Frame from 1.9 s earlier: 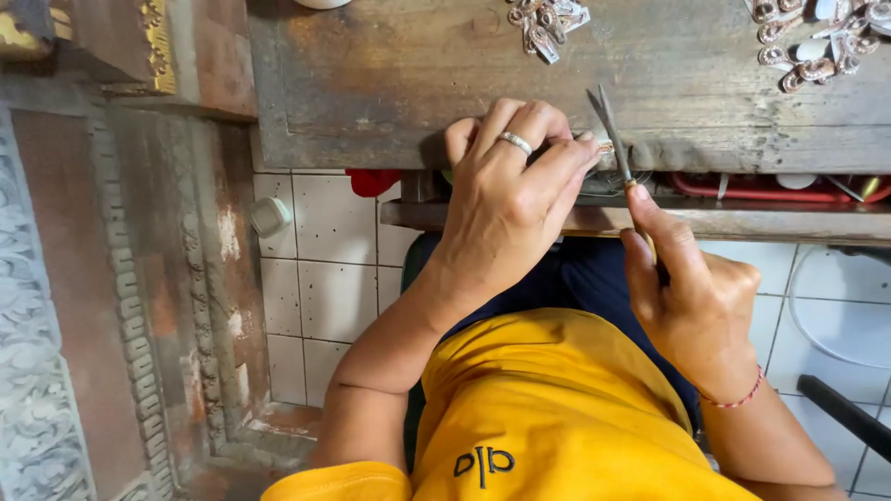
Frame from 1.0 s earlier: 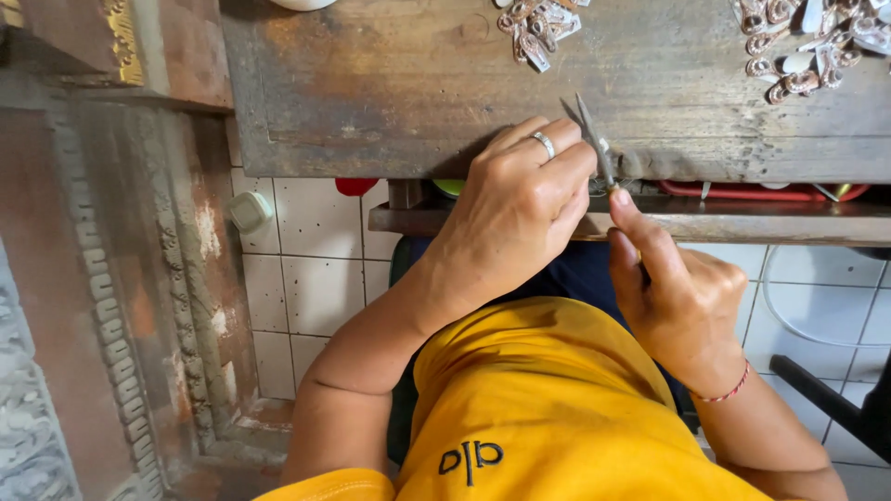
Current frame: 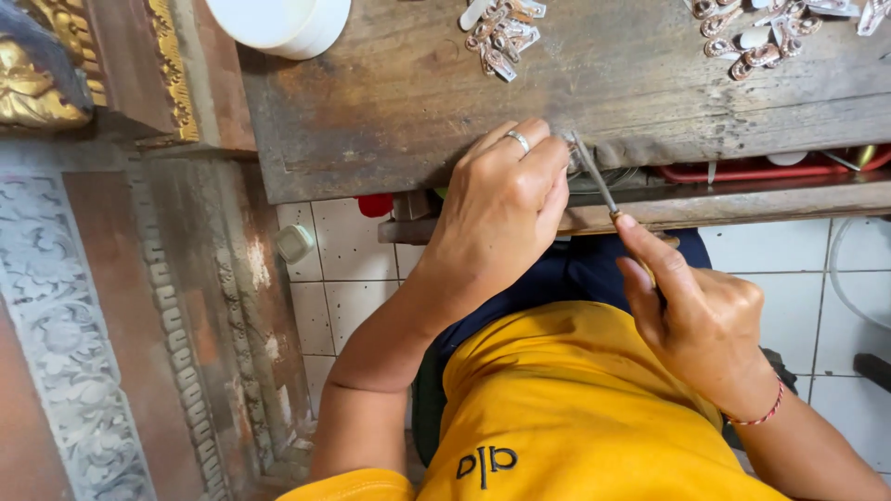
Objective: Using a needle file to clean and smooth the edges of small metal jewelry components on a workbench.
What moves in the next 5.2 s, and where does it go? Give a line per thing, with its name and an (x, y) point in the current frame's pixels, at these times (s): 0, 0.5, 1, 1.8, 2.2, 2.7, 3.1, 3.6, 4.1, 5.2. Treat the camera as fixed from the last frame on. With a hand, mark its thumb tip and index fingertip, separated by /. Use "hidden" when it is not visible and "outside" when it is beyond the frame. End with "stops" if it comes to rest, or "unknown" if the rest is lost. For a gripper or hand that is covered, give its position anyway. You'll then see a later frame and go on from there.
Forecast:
needle file with wooden handle: (608, 200) (588, 190) (588, 188) (603, 204) (577, 163) (595, 202) (586, 193) (587, 160) (573, 161) (602, 210)
left hand: (545, 160)/(540, 187) (554, 150)/(549, 180) (556, 150)/(550, 179) (557, 152)/(554, 174) (559, 148)/(553, 177) (555, 149)/(550, 178) (556, 142)/(549, 178) (560, 153)/(566, 167) (565, 142)/(565, 170) (562, 151)/(565, 172)
right hand: (635, 259)/(629, 225) (618, 244)/(607, 210) (617, 245)/(605, 210) (631, 264)/(624, 224) (609, 230)/(589, 185) (625, 268)/(612, 224) (611, 253)/(602, 211) (612, 238)/(606, 185) (603, 236)/(589, 184) (635, 272)/(618, 230)

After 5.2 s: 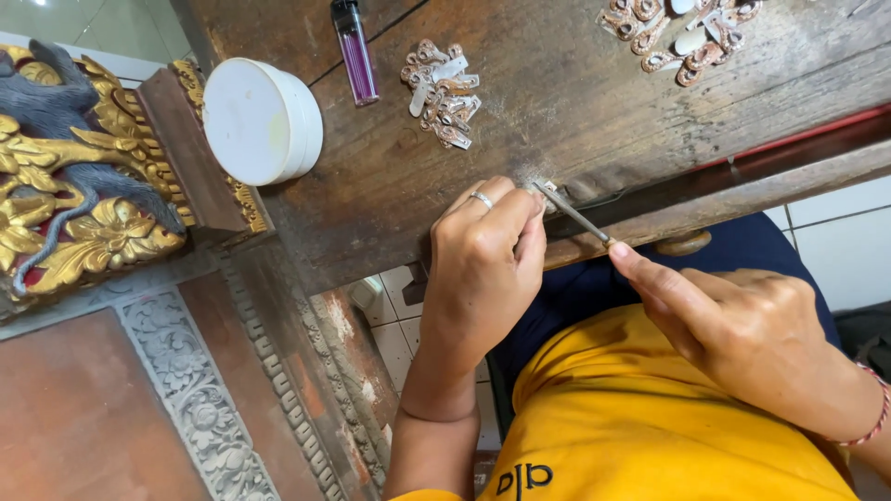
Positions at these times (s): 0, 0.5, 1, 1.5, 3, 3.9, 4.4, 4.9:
needle file with wooden handle: (599, 234) (592, 231) (579, 226) (597, 229) (603, 239) (568, 215) (605, 234) (575, 220)
right hand: (651, 288)/(618, 253) (641, 281)/(612, 250) (623, 277)/(596, 243) (640, 287)/(616, 246) (645, 291)/(621, 257) (619, 270)/(587, 233) (649, 289)/(629, 250) (625, 276)/(592, 237)

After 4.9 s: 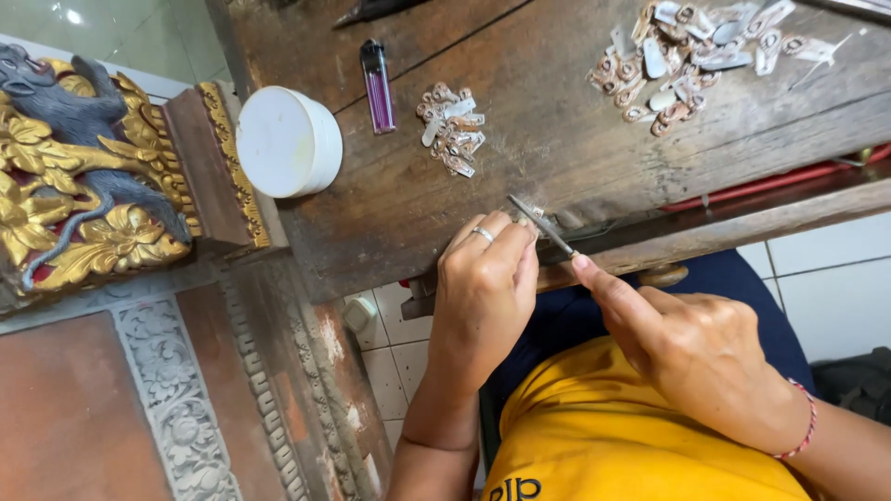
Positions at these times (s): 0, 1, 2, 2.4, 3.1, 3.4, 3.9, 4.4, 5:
needle file with wooden handle: (565, 248) (564, 244) (557, 229) (565, 237) (559, 230) (595, 264) (583, 251) (592, 214) outside
left hand: (520, 234)/(524, 256) (523, 242)/(527, 246) (529, 245)/(530, 257) (524, 243)/(529, 247) (508, 235)/(512, 268) (519, 232)/(520, 257) (521, 234)/(523, 255) (525, 231)/(521, 261) (456, 147)/(448, 111)
right hand: (609, 302)/(580, 263) (613, 300)/(583, 263) (599, 287)/(576, 248) (614, 293)/(585, 255) (600, 281)/(574, 247) (633, 312)/(612, 279) (622, 307)/(600, 267) (627, 275)/(612, 230) (850, 50)/outside

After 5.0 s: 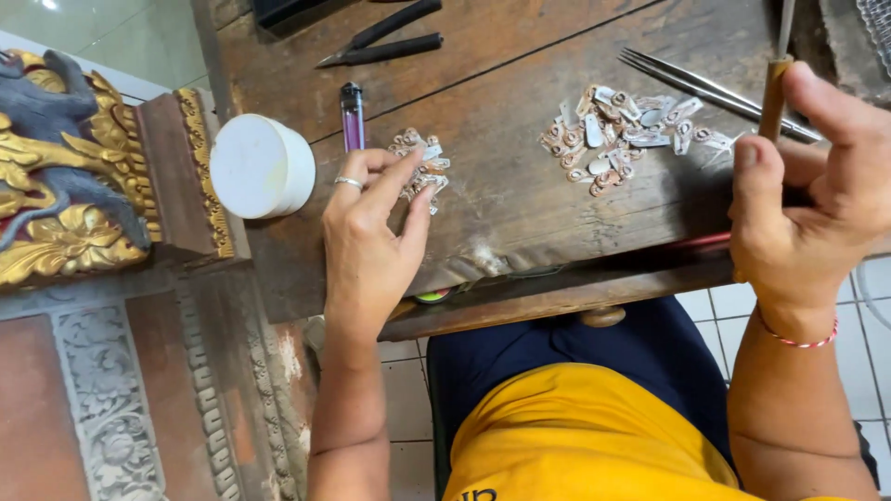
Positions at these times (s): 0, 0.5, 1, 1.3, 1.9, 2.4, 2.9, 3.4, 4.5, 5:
needle file with wooden handle: (781, 58) (798, 53) (802, 86) (805, 101) (776, 183) (533, 262) (547, 275) (528, 270) (508, 260) (527, 285)
small silver and copper jewelry piece: hidden hidden hidden hidden (463, 263) (461, 257) (469, 254) (467, 255) (468, 250) (471, 244)
left hand: (425, 185)/(420, 152) (588, 171)/(579, 178) (568, 161)/(568, 168) (603, 156)/(605, 156) (462, 276)/(467, 275) (462, 262)/(463, 264) (464, 262)/(467, 266) (457, 267)/(452, 292) (458, 258)/(453, 282) (459, 255)/(451, 283)
right hand: (756, 139)/(805, 79) (777, 129)/(824, 72) (802, 116)/(766, 155) (798, 115)/(767, 165) (776, 220)/(757, 293) (566, 306)/(545, 280) (580, 321)/(559, 295) (560, 313)/(540, 290) (543, 307)/(520, 276) (568, 338)/(539, 302)

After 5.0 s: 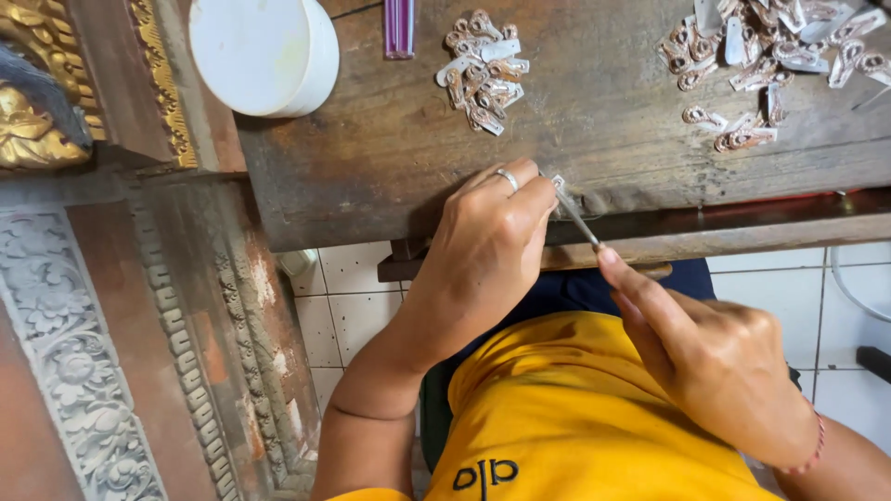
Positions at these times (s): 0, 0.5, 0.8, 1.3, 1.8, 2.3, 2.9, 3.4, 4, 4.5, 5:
needle file with wooden handle: (590, 237) (575, 212) (606, 224) (585, 229) (570, 215) (568, 195) (567, 208) (572, 200) (574, 212) (569, 213) (565, 201)
left hand: (534, 197)/(526, 231) (530, 204)/(528, 235) (541, 204)/(544, 237) (536, 210)/(542, 247) (545, 212)/(545, 243) (546, 208)/(543, 243) (547, 206)/(550, 239) (547, 211)/(546, 245) (557, 221)/(564, 242) (558, 226)/(573, 238) (559, 220)/(561, 231)
right hand: (629, 299)/(606, 259) (606, 277)/(588, 232) (631, 287)/(624, 246) (618, 278)/(599, 249) (608, 273)/(584, 236) (604, 259)/(586, 217) (602, 266)/(583, 228) (603, 261)/(591, 221) (611, 271)/(593, 230) (601, 275)/(590, 233) (597, 262)/(589, 216)

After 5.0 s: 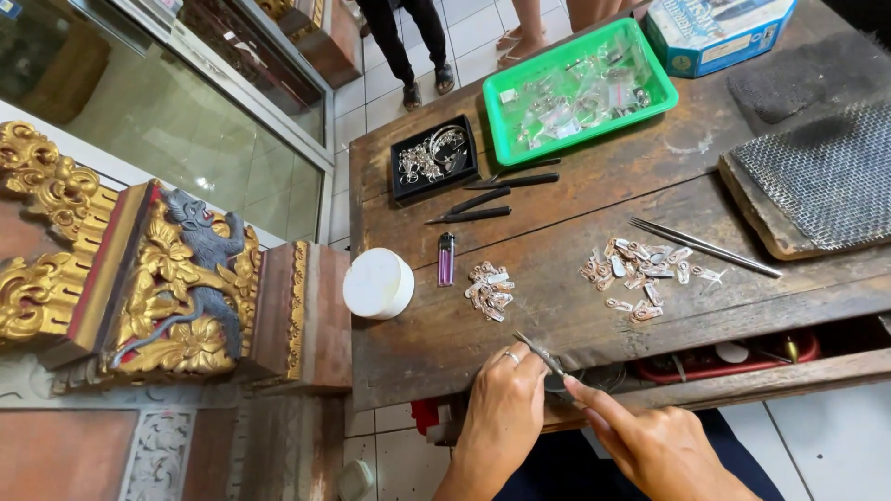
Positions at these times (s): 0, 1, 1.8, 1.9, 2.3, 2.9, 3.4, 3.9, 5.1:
needle file with wooden handle: (558, 370) (569, 365) (598, 407) (586, 402) (585, 397) (580, 376) (555, 376) (571, 396) (562, 383)
left hand: (539, 370)/(541, 378) (527, 370)/(532, 381) (523, 359)/(529, 377) stops
right hand: (598, 423)/(578, 380) (604, 416)/(582, 375) (633, 451)/(611, 420) (625, 441)/(598, 414) (619, 440)/(599, 411) (615, 420)/(590, 388) (588, 422)/(566, 389) (603, 441)/(581, 409) (593, 430)/(572, 396)

